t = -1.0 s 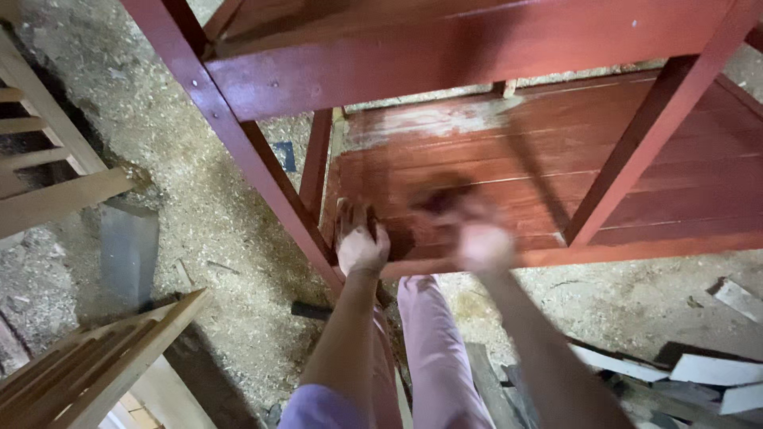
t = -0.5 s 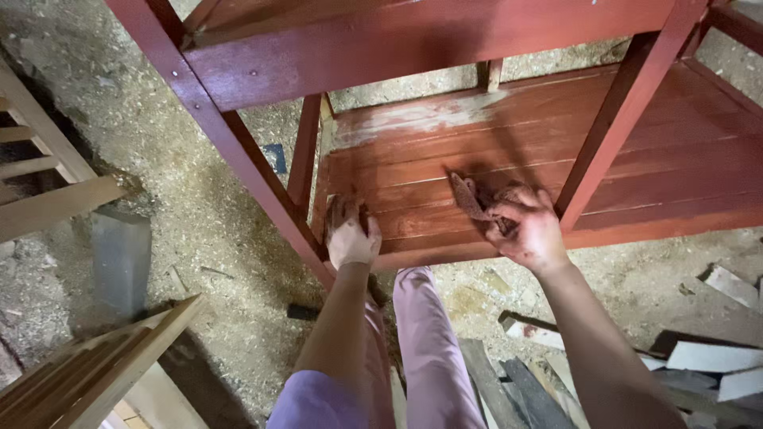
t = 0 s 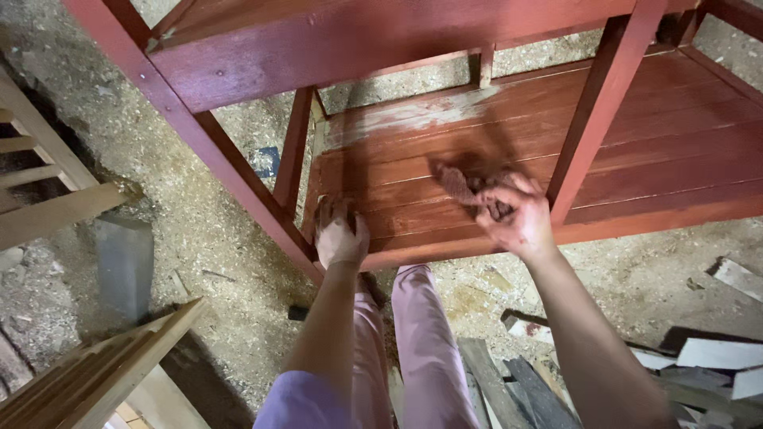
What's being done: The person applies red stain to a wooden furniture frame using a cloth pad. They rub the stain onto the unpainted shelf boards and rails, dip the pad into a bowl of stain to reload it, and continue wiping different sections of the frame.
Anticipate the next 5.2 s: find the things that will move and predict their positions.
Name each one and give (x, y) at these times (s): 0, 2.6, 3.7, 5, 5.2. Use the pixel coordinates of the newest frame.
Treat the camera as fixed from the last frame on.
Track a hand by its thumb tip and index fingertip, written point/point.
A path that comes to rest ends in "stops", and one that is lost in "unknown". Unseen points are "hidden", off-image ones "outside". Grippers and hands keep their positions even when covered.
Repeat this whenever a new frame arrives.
red-stained cloth pad: (471, 191) (358, 188) (407, 186) (440, 184) (450, 195)
left hand: (358, 212)/(342, 190) (353, 218)/(324, 201) (374, 127)/(372, 122) (392, 151)/(385, 169) (426, 170)/(395, 174)
right hand: (483, 214)/(485, 195) (367, 169)/(357, 164) (445, 156)/(407, 154) (473, 157)/(446, 156) (462, 151)/(428, 161)

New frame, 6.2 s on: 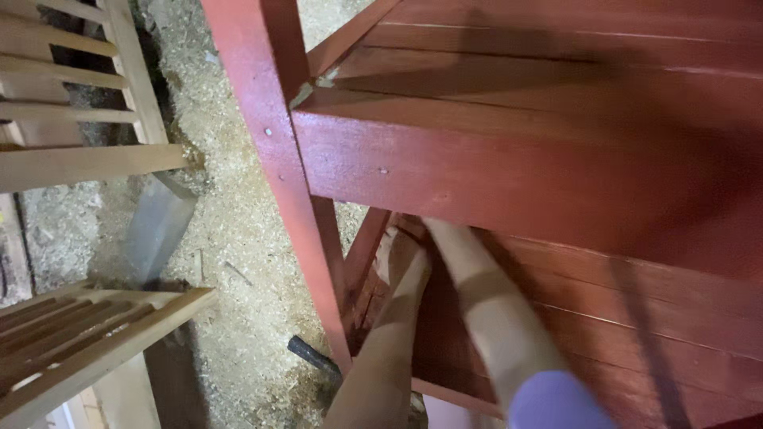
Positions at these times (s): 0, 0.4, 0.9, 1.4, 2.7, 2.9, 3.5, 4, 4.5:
red-stained cloth pad: (502, 224) (462, 224) (416, 223) hidden hidden hidden hidden hidden hidden
left hand: (433, 228)/(399, 223) (433, 225)/(403, 221) (435, 216)/(409, 215) (441, 206)/(420, 206) (438, 185)/(435, 190) (429, 189)/(428, 192) (419, 194)/(423, 194) unknown
right hand: (418, 194)/(429, 173) (558, 218)/(579, 198) (421, 214)/(425, 192) (456, 196)/(471, 174) (524, 202)/(548, 181) (439, 196)/(454, 172) (474, 185)/(494, 160) (642, 205)/(679, 186) (577, 212)/(606, 193)

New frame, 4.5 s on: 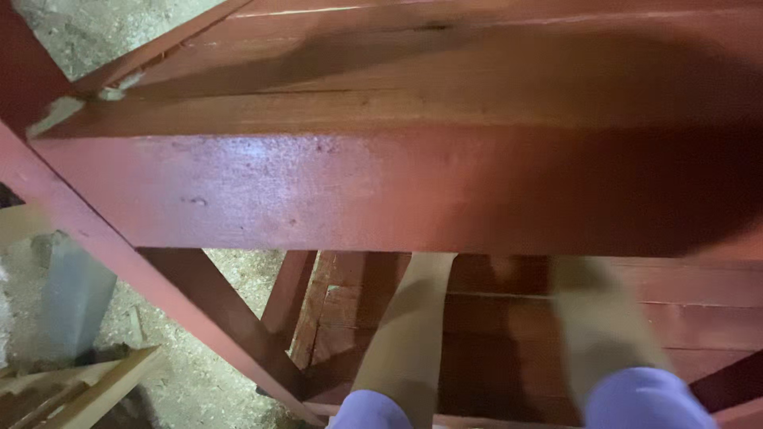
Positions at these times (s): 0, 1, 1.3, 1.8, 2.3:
left hand: (458, 194)/(443, 187) (452, 226)/(444, 213) (450, 228)/(442, 215) (456, 224)/(442, 220) (450, 222)/(436, 221)
right hand: (513, 186)/(536, 163) (558, 159)/(589, 137) (548, 168)/(578, 147) (540, 151)/(570, 128) (551, 170)/(583, 147)

